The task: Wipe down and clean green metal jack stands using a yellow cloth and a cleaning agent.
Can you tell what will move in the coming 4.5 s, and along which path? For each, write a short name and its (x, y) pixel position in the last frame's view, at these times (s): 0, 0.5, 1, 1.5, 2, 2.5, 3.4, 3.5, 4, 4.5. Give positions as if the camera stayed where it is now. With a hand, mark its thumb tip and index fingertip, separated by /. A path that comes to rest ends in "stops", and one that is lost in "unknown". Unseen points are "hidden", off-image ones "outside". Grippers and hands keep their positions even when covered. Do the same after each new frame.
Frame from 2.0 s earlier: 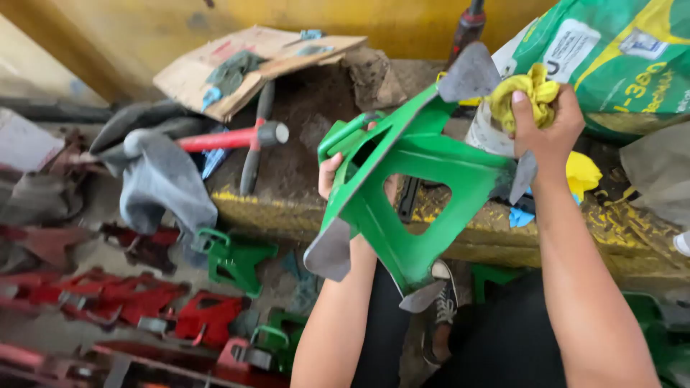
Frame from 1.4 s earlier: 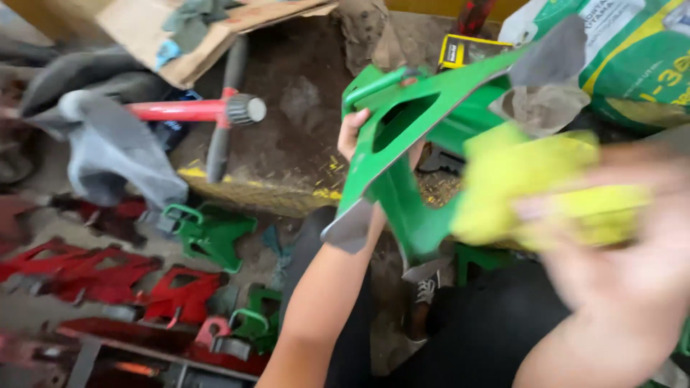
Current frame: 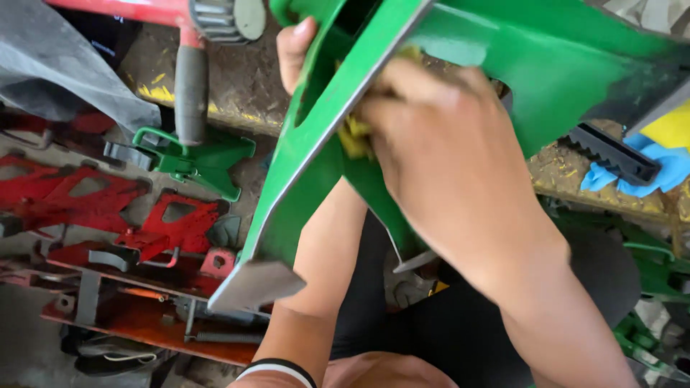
green metal jack stand: (383, 81) (399, 77) (413, 61) (434, 50) (438, 42) (415, 35) (410, 38) (427, 37) (421, 19) (430, 16)
yellow wiping cloth: (358, 129) (389, 121) (407, 110) (429, 7) (423, 24) (523, 55) (526, 52) (509, 85) (545, 25) (529, 46)
left hand: (300, 24)/(347, 13) (305, 21)/outside (325, 15)/outside (341, 3)/outside (345, 3)/outside (319, 0)/outside (322, 7)/outside (339, 7)/outside (327, 6)/outside (345, 2)/outside
right hand: (378, 132)/(357, 126) (414, 172)/(400, 159) (421, 158)/(402, 136) (438, 65)/(427, 26) (442, 93)/(426, 58) (560, 84)/(546, 38) (539, 121)/(539, 68) (519, 151)/(509, 109) (560, 86)/(584, 23) (538, 130)/(578, 33)

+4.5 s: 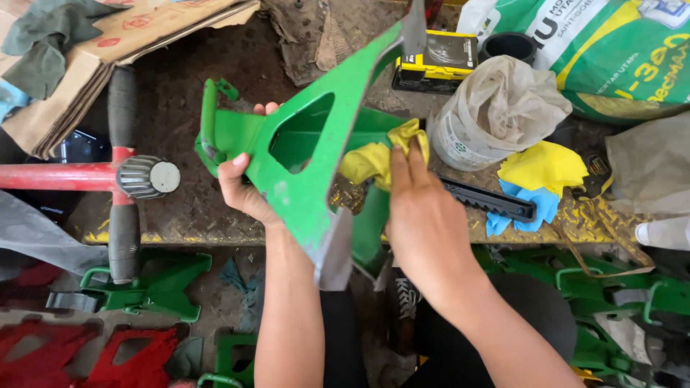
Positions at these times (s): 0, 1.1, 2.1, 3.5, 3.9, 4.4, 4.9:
green metal jack stand: (307, 151) (314, 148) (311, 213) (310, 206) (303, 202) (321, 207) (329, 201)
yellow wiping cloth: (379, 157) (357, 197) (344, 283) (322, 271) (334, 275) (295, 225) (303, 222)
left hand: (241, 156)/(260, 107) (237, 155)/(262, 109) (234, 192)/(265, 122) (240, 182)/(281, 112) (237, 181)/(272, 111) (250, 181)/(293, 112) (256, 177)/(293, 109)
right hand: (408, 209)/(404, 146) (375, 246)/(349, 232) (365, 305)/(355, 295) (334, 290)/(318, 277) (351, 304)/(340, 285) (323, 274)/(310, 244) (309, 263)/(300, 221)

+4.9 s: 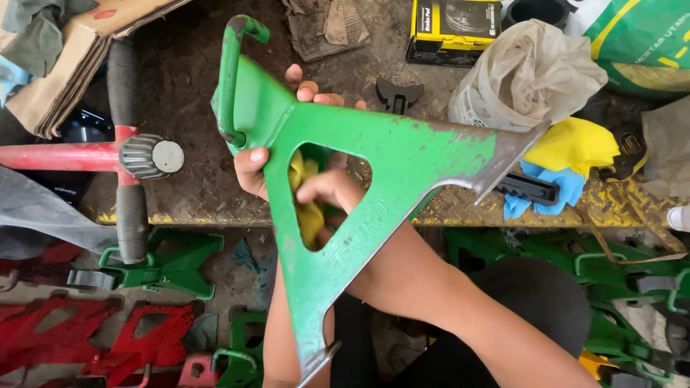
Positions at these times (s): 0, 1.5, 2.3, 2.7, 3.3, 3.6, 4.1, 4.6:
green metal jack stand: (334, 178) (316, 182) (350, 179) (339, 173) (337, 161) (337, 161) (339, 156) (342, 156)
yellow wiping cloth: (305, 199) (293, 302) (328, 163) (314, 153) (319, 183) (318, 177) (321, 177) (325, 178)
left hand: (257, 152)/(296, 79) (250, 157)/(291, 76) (279, 150)/(319, 89) (262, 145)/(297, 79) (256, 143)/(288, 75) (258, 140)/(291, 75) (260, 136)/(292, 74) (262, 134)/(295, 71)
right hand: (312, 242)/(301, 199) (303, 306)/(278, 267) (306, 165)/(319, 150) (309, 216)/(299, 179) (342, 226)/(332, 194) (337, 221)/(335, 189) (330, 219)/(327, 166) (337, 219)/(332, 188)

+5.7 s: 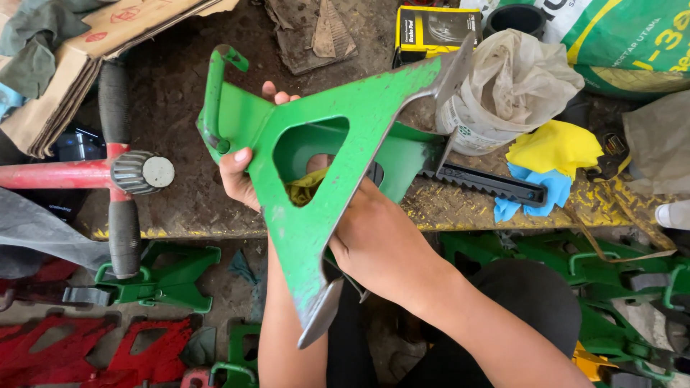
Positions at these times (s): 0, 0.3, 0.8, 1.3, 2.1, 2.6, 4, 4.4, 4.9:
green metal jack stand: (323, 162) (329, 155) (337, 166) (339, 165) (335, 165) (337, 157) (343, 153) (338, 156) (325, 165)
yellow wiping cloth: (305, 186) (322, 172) (325, 179) (315, 151) (313, 148) (327, 138) (340, 142) (328, 155) (307, 168)
left hand: (244, 148)/(273, 91) (254, 143)/(277, 83) (262, 145)/(279, 84) (265, 146)/(286, 86) (260, 145)/(274, 88) (262, 145)/(280, 85) (277, 143)/(294, 87) (268, 144)/(288, 88) (247, 152)/(278, 90)
right hand: (319, 226)/(313, 190) (312, 233)/(306, 198) (328, 237)/(312, 203) (304, 211)/(292, 179) (309, 224)/(287, 187) (317, 202)/(301, 160) (335, 195)/(332, 146) (322, 210)/(316, 170) (326, 213)/(319, 187)

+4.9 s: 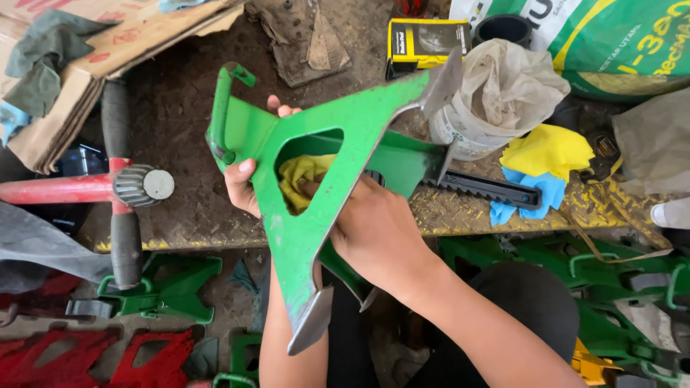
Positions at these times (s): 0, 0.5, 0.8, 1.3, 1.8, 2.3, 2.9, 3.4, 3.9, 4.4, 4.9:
green metal jack stand: (321, 172) (306, 193) (311, 198) (308, 203) (311, 198) (325, 197) (318, 197) (324, 191) (338, 194) (368, 201) (327, 208)
yellow wiping cloth: (303, 176) (283, 207) (290, 211) (290, 213) (287, 204) (299, 196) (294, 200) (300, 194) (318, 185) (316, 221) (314, 259)
left hand: (246, 161)/(275, 101) (231, 178)/(264, 113) (236, 180)/(266, 114) (236, 181)/(266, 119) (235, 175)/(269, 117) (248, 170)/(284, 108) (242, 171)/(276, 106) (250, 167)/(284, 105) (266, 161)/(295, 104) (299, 164)/(324, 102) (253, 179)/(289, 111)
right hand: (322, 218)/(315, 194) (309, 248)/(302, 230) (319, 248)/(311, 231) (316, 258)/(312, 243) (305, 250)/(290, 225) (294, 250)/(288, 206) (301, 244)/(291, 214) (291, 244)/(289, 208) (312, 241)/(300, 197) (330, 230)/(319, 188) (336, 284)/(317, 257)

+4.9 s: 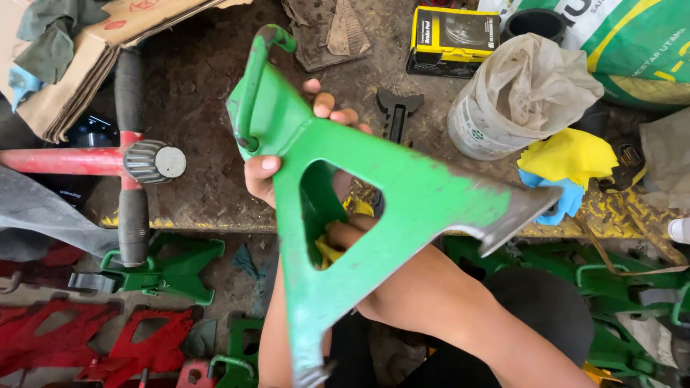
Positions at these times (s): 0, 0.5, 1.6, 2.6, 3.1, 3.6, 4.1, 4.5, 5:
green metal jack stand: (345, 199) (339, 193) (331, 183) (353, 176) (347, 181) (335, 173) stops
yellow wiping cloth: (328, 251) (311, 256) (317, 202) (325, 196) (328, 207) hidden hidden hidden hidden
left hand: (271, 163)/(313, 94) (262, 162)/(304, 92) (256, 155)/(294, 89) (277, 143)/(317, 87) (271, 152)/(308, 92) (259, 148)/(297, 86) stops
right hand: (349, 279)/(331, 250) (326, 299)/(338, 276) (322, 283)/(311, 244) (337, 282)/(322, 241) (324, 282)/(317, 247) (314, 279)/(309, 250) (318, 272)/(313, 241) (324, 271)/(315, 234) (326, 277)/(306, 243)

